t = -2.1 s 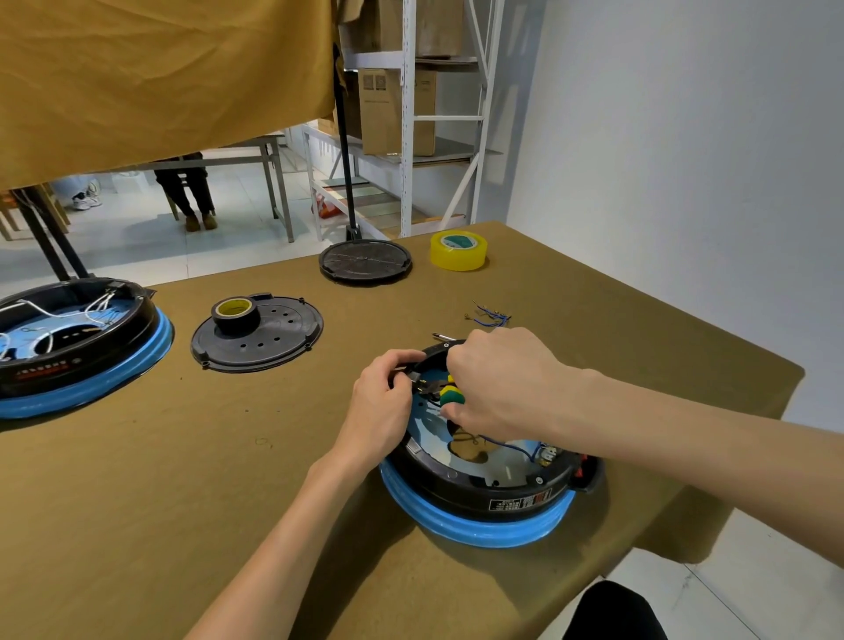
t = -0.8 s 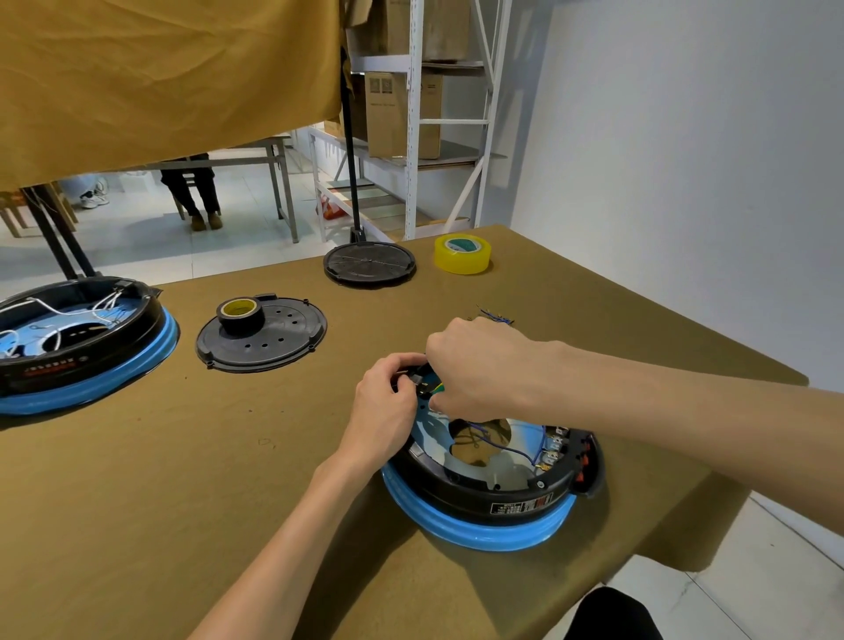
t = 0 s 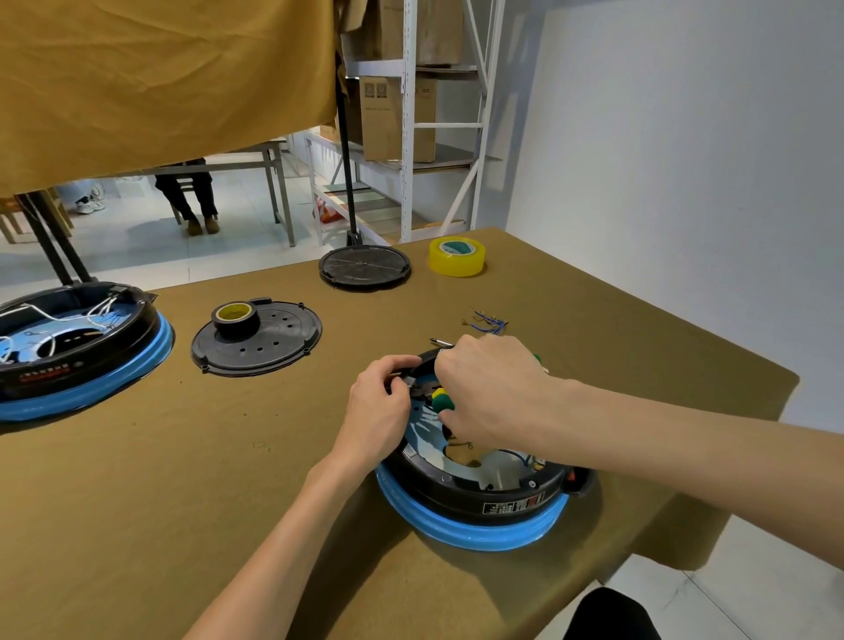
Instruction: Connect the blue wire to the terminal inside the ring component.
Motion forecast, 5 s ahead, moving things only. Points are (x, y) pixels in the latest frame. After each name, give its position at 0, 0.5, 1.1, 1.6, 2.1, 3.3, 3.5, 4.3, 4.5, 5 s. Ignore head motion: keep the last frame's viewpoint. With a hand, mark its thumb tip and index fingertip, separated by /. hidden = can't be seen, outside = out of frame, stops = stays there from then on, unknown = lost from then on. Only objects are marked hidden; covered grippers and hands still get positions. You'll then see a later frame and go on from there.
black and blue ring housing with blue wiring: (480, 458) (478, 456) (479, 457) (480, 456) (477, 453) (476, 447) (477, 447) (434, 436) stops
yellow and green cutting pliers: (439, 399) (403, 411) (407, 402) (405, 401) (488, 350) (568, 342) (576, 355) (590, 340) stops
left hand: (395, 377)/(419, 358) (395, 378)/(418, 358) (396, 378)/(417, 358) (395, 377)/(417, 360) (397, 376)/(419, 356) (409, 378)/(422, 363) (413, 373)/(422, 363) (375, 362)/(387, 355) stops
right hand: (440, 400)/(454, 377) (446, 403)/(463, 386) (438, 397)/(450, 374) (436, 394)/(435, 365) (451, 369)/(488, 352) (572, 353)/(566, 340) (568, 337)/(563, 345) (505, 342)/(509, 344) (494, 338)/(480, 332) (511, 271)/(503, 268)

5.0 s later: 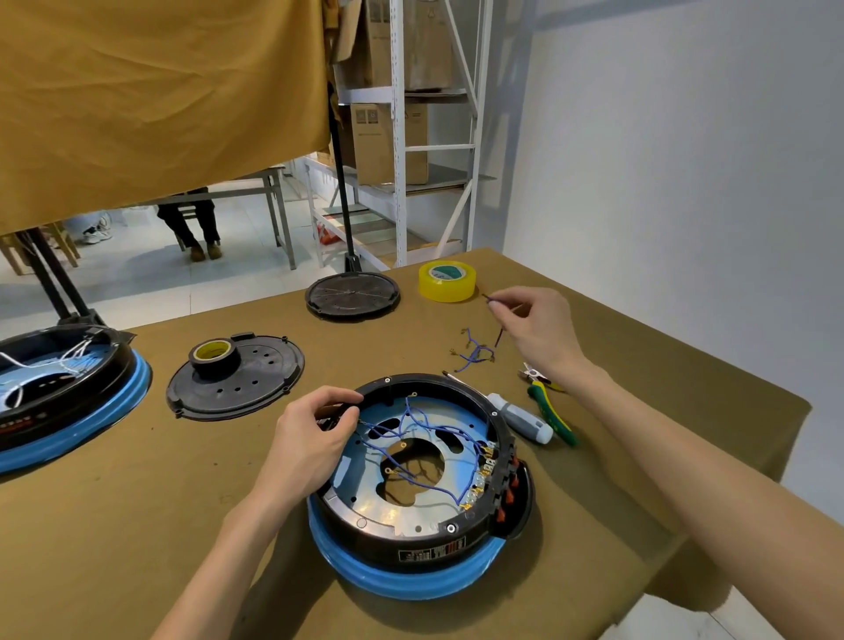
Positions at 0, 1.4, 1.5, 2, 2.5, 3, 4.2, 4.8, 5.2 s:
black and blue ring housing with blue wiring: (415, 483) (417, 487) (417, 487) (417, 487) (417, 487) (418, 480) (433, 513) (432, 533) (430, 532)
short blue wire with brass terminals: (498, 323) (400, 384) (396, 366) (396, 401) (392, 401) (432, 361) (435, 395) hidden hidden
short blue wire with brass terminals: hidden (432, 371) (444, 362) (498, 347) (497, 389) stops
left hand: (352, 406)/(363, 396) (399, 396)/(389, 362) (399, 394)/(381, 360) (388, 393)/(394, 393) (387, 391)/(388, 385) (350, 438)/(342, 405) (342, 473)/(342, 441) (370, 425)/(383, 417) (367, 420)/(380, 414)
right hand: (493, 302)/(485, 299) (449, 347)/(437, 346) (457, 341)/(447, 341) (502, 338)/(495, 341) (393, 382)/(379, 383) (440, 360)/(428, 364) (438, 393)/(446, 398) (389, 425)/(392, 426) (380, 443)/(369, 430)

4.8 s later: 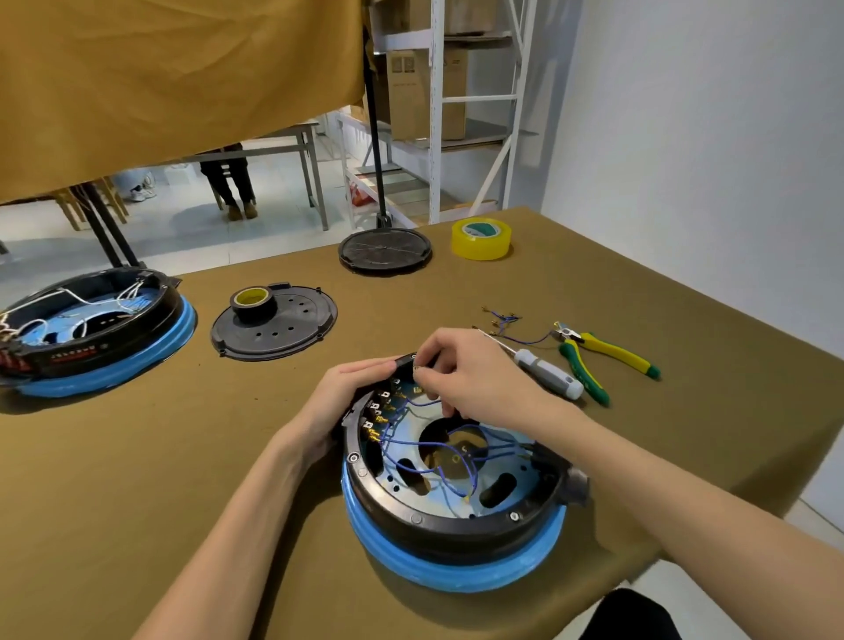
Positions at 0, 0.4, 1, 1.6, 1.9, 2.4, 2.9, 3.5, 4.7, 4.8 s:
short blue wire with brass terminals: hidden hidden (447, 345) (479, 331) (477, 339) (467, 341) (451, 364) (442, 377) (431, 397) (432, 395)
left hand: (400, 369)/(412, 364) (397, 364)/(410, 361) (400, 366)/(399, 366) (410, 369)/(413, 359) (410, 369)/(417, 357) (400, 410)/(415, 354) (410, 382)/(414, 337) (426, 374)/(438, 352) (424, 401)/(424, 346) (424, 399)/(424, 345)
right hand: (418, 370)/(421, 370) (409, 386)/(399, 374) (443, 354)/(433, 334) (472, 332)/(457, 320) (477, 340)/(457, 330) (472, 333)/(469, 335) (448, 354)/(441, 357) (443, 369)/(436, 372) (441, 387)/(439, 397) (442, 384)/(438, 395)

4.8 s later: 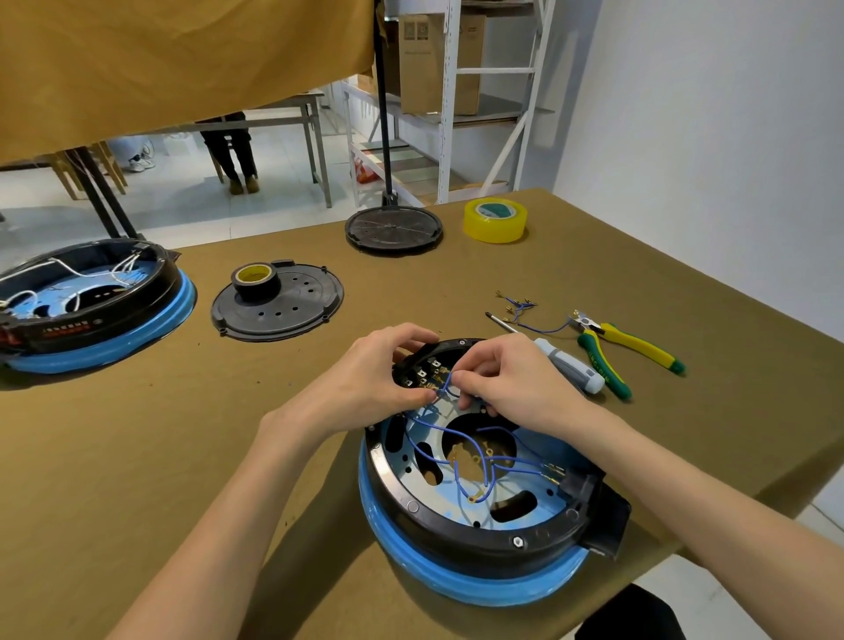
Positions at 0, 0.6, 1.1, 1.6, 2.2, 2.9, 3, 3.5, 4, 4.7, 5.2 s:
short blue wire with brass terminals: (446, 385) (436, 387) (432, 385) (431, 384) (421, 394) (419, 393) (420, 395) (430, 388) (433, 387) stops
left hand: (438, 390)/(439, 332) (428, 377)/(434, 329) (413, 375)/(431, 326) (417, 374)/(432, 325) (400, 347)/(424, 342) (403, 348)/(429, 340) (406, 348)/(431, 341) (407, 343)/(429, 338) (407, 344)/(431, 340) (415, 346)/(429, 337) (416, 347)/(430, 340)
right hand: (457, 374)/(453, 385) (447, 374)/(444, 386) (446, 374)/(442, 385) (445, 373)/(441, 383) (412, 369)/(422, 375) (420, 367)/(434, 377) (419, 372)/(431, 382) (434, 360)/(439, 379) (436, 361)/(448, 381) (441, 371)/(445, 381) (435, 370)/(444, 373)

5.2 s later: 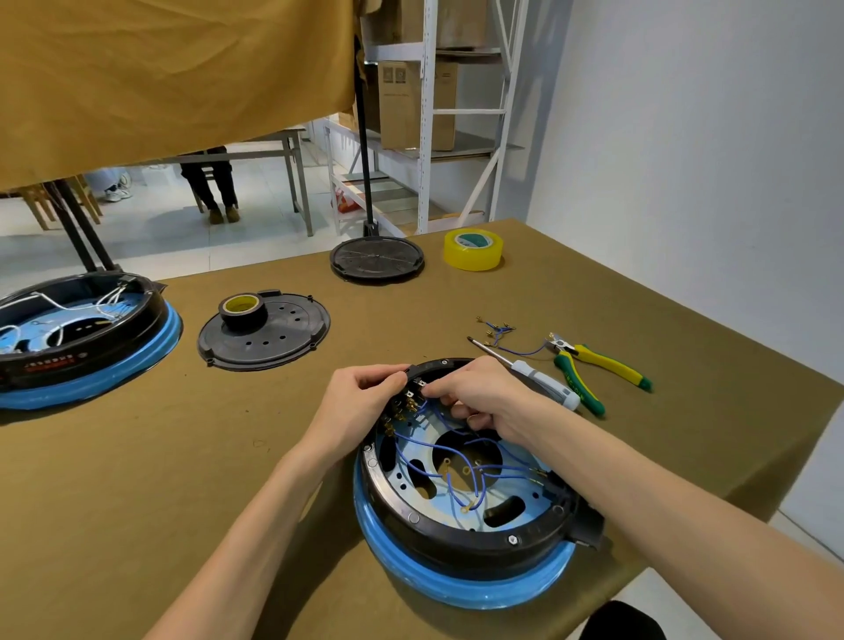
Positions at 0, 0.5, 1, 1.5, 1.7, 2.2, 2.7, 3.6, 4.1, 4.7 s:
short blue wire with brass terminals: (497, 330) (497, 330) (497, 330) (497, 330) (497, 330) (497, 330) (497, 330) (492, 330) (449, 321) (428, 363)
left hand: (403, 371)/(416, 364) (404, 373)/(418, 364) (405, 371)/(418, 366) (409, 374)/(414, 366) (406, 373)/(412, 366) (409, 375)/(413, 366) (407, 374)/(411, 367) (407, 375)/(411, 367) (403, 363)/(407, 353) (420, 359)/(417, 332)
right hand: (421, 393)/(430, 396) (422, 389)/(422, 401) (419, 395)/(424, 397) (466, 320)/(454, 324) (509, 315)/(507, 319) (502, 326)/(508, 327) (537, 348)/(535, 347) (493, 332)/(493, 334) (450, 330)/(446, 331) (427, 372)/(425, 373)

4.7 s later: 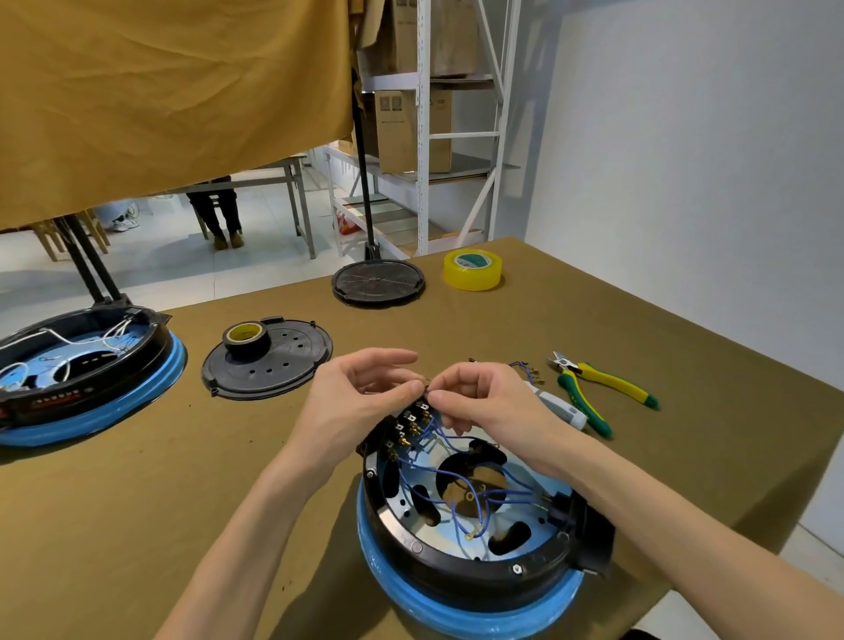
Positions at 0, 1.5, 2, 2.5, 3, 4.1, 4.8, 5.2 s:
short blue wire with brass terminals: (429, 392) (431, 423) (423, 437) (411, 448) (411, 448) (405, 451) (432, 445) (432, 445)
left hand: (421, 386)/(417, 359) (390, 393)/(404, 392) (391, 392)/(406, 394) (391, 393)/(410, 397) (391, 392)/(412, 397) (386, 395)/(414, 402) (405, 392)/(414, 397) (406, 392)/(414, 395)
right hand: (429, 399)/(427, 400) (441, 407)/(434, 417) (430, 430)/(433, 435) (414, 436)/(419, 442) (413, 438)/(418, 445) (405, 433)/(409, 438) (522, 364)/(533, 370) (530, 350)/(533, 352)

